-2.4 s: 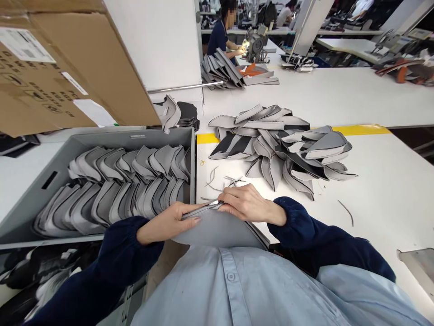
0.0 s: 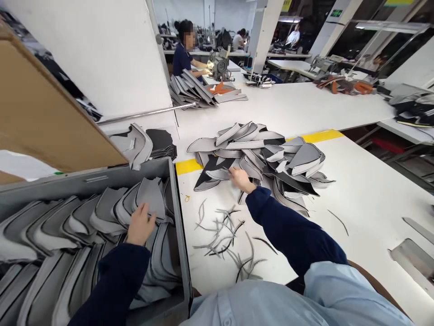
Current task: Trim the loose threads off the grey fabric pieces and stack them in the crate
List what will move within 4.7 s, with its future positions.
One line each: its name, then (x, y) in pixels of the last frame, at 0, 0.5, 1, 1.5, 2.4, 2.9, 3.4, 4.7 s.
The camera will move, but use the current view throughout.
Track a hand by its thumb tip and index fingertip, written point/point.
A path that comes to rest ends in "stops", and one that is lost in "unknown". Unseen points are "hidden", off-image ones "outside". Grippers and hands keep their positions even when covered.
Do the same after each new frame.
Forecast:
metal thread snips: (230, 173) (251, 224) (247, 286) (239, 308) (224, 314) (220, 315) (208, 317) (232, 223)
curved grey fabric piece: (222, 169) (249, 259) outside outside outside outside outside (153, 195)
left hand: (154, 211)/(152, 203) (212, 236)/(205, 244) (203, 310)/outside (208, 322)/outside outside/(220, 302) outside/(209, 261) outside/(206, 256) (164, 203)/(160, 201)
right hand: (228, 175)/(229, 173) (238, 239)/(226, 212) (240, 320)/(238, 297) (241, 325)/(231, 286) outside/(222, 297) outside/(218, 296) outside/(209, 297) (230, 225)/(229, 223)

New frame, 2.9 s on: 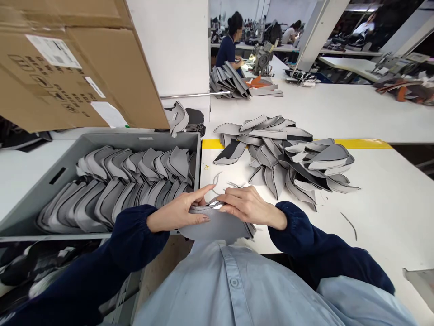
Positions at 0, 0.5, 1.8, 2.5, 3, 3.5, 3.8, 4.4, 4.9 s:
metal thread snips: (216, 205) (208, 206) (238, 189) (243, 177) (233, 152) (233, 187) (235, 195) (225, 207) (223, 200)
curved grey fabric piece: (216, 225) (205, 226) (180, 158) (176, 160) stops
curved grey fabric piece: (230, 152) (230, 152) (230, 152) (230, 152) (217, 157) (214, 204) (213, 222) (214, 230) (216, 224)
left hand: (208, 216)/(215, 184) (208, 213)/(214, 179) (188, 165)/(185, 163) (173, 170)/(174, 168) (199, 167)/(205, 156) (207, 179)/(213, 179) (203, 198)/(210, 199) (204, 203)/(213, 205) (206, 215)/(216, 199)
right hand: (219, 209)/(217, 200) (212, 210)/(211, 202) (236, 188)/(235, 190) (242, 176)/(242, 176) (229, 154)/(229, 154) (227, 189)/(225, 183) (224, 198)/(224, 203) (227, 209)/(222, 201) (228, 204)/(221, 198)

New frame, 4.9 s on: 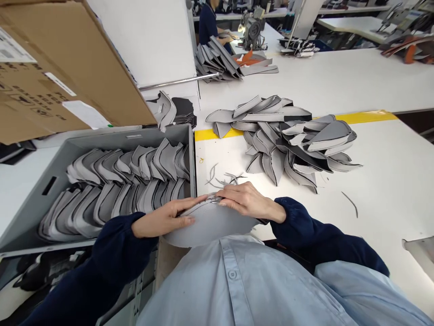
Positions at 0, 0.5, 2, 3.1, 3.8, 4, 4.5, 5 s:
metal thread snips: (216, 199) (212, 204) (229, 180) hidden (216, 154) (220, 145) (218, 159) (215, 183)
curved grey fabric piece: (210, 225) (208, 224) (167, 159) hidden (173, 156) stops
curved grey fabric piece: (221, 129) (221, 129) (221, 129) (221, 129) (221, 129) (221, 129) (211, 135) (201, 206)
thin grey fabric scrap: hidden hidden hidden hidden (211, 153) (205, 146) hidden hidden
left hand: (197, 217)/(210, 197) (189, 224)/(212, 199) (164, 166)/(154, 157) unknown
right hand: (220, 204)/(214, 196) (214, 210)/(211, 198) (229, 178)/(228, 179) (219, 136)/(220, 132) (212, 156)/(213, 157) (216, 148)/(219, 146) (213, 147)/(214, 147) (211, 182)/(210, 174)

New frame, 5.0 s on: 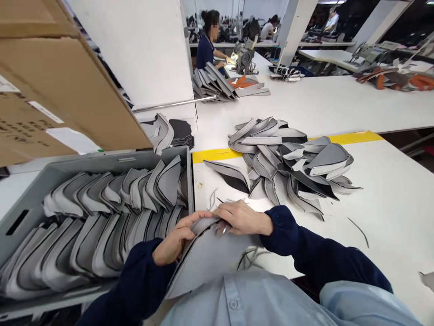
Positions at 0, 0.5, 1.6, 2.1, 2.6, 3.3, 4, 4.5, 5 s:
metal thread snips: (222, 228) (232, 252) (237, 270) (226, 275) (222, 282) (202, 283) (243, 210) (246, 189) (239, 177)
curved grey fabric piece: (207, 256) (216, 289) (221, 311) (221, 299) (221, 313) (217, 307) (159, 174) (177, 182) (177, 182)
curved grey fabric piece: (229, 175) (229, 175) (229, 175) (229, 175) (229, 175) (229, 175) (229, 175) (229, 175) (223, 182)
left hand: (193, 234)/(208, 212) (199, 266)/(208, 258) (210, 289)/(208, 302) (206, 310)/(219, 266) (202, 318)/(222, 276) (188, 254)/(227, 274) (144, 193)/(145, 188) (174, 189)/(169, 186) (203, 191)/(202, 179)
right hand: (218, 227)/(216, 214) (223, 264)/(224, 248) (239, 281)/(234, 264) (234, 289)/(229, 264) (224, 294)/(225, 267) (204, 296)/(206, 272) (242, 212)/(241, 208) (240, 189)/(243, 184) (234, 179)/(234, 182)

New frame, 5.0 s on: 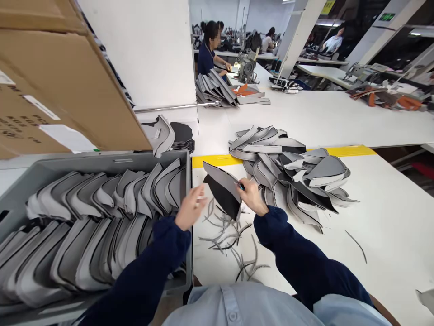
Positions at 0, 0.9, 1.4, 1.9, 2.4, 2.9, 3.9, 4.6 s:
metal thread snips: (241, 186) (246, 297) (251, 298) (245, 299) (242, 300) (234, 298) (224, 310) (228, 298)
curved grey fabric piece: (223, 189) (224, 284) outside outside outside (229, 325) outside outside
left hand: (204, 199)/(203, 185) (202, 299)/(211, 264) (208, 319)/outside (209, 319)/outside (207, 311)/outside (215, 316)/(219, 318) (203, 303)/(237, 309) (211, 300)/(223, 276)
right hand: (236, 187)/(235, 190) (239, 287)/(234, 286) (247, 324)/(231, 280) (249, 315)/(236, 284) (248, 314)/(237, 287) (241, 315)/(230, 284) outside/(222, 291) (232, 314)/(228, 284)

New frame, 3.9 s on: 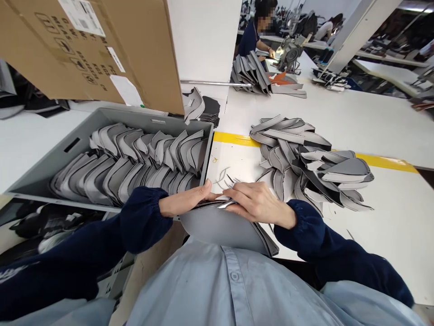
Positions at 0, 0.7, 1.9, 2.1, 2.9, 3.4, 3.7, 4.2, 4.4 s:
metal thread snips: (225, 203) (228, 202) (213, 194) (246, 164) (255, 192) (277, 168) (270, 171) (249, 179) (243, 197)
curved grey fabric piece: (224, 227) (221, 225) (221, 220) (208, 186) (199, 150) (198, 143) (199, 152) stops
curved grey fabric piece: (267, 179) (267, 179) (267, 179) (267, 179) (267, 179) (267, 179) (265, 172) (223, 179) (216, 208)
left hand: (216, 181)/(233, 210) (217, 199)/(226, 198) (216, 178)/(230, 199) (189, 176)/(194, 164) (201, 161)/(199, 152) (202, 151)/(199, 146) (207, 142)/(204, 137) (224, 169)/(233, 158) (216, 183)/(228, 173)
right hand: (226, 209)/(225, 196) (230, 208)/(230, 196) (220, 193)/(216, 188) (245, 169)/(240, 163) (252, 191)/(251, 190) (272, 170)/(269, 169) (273, 159)/(275, 157) (246, 176)/(247, 161) (247, 191)/(243, 186)

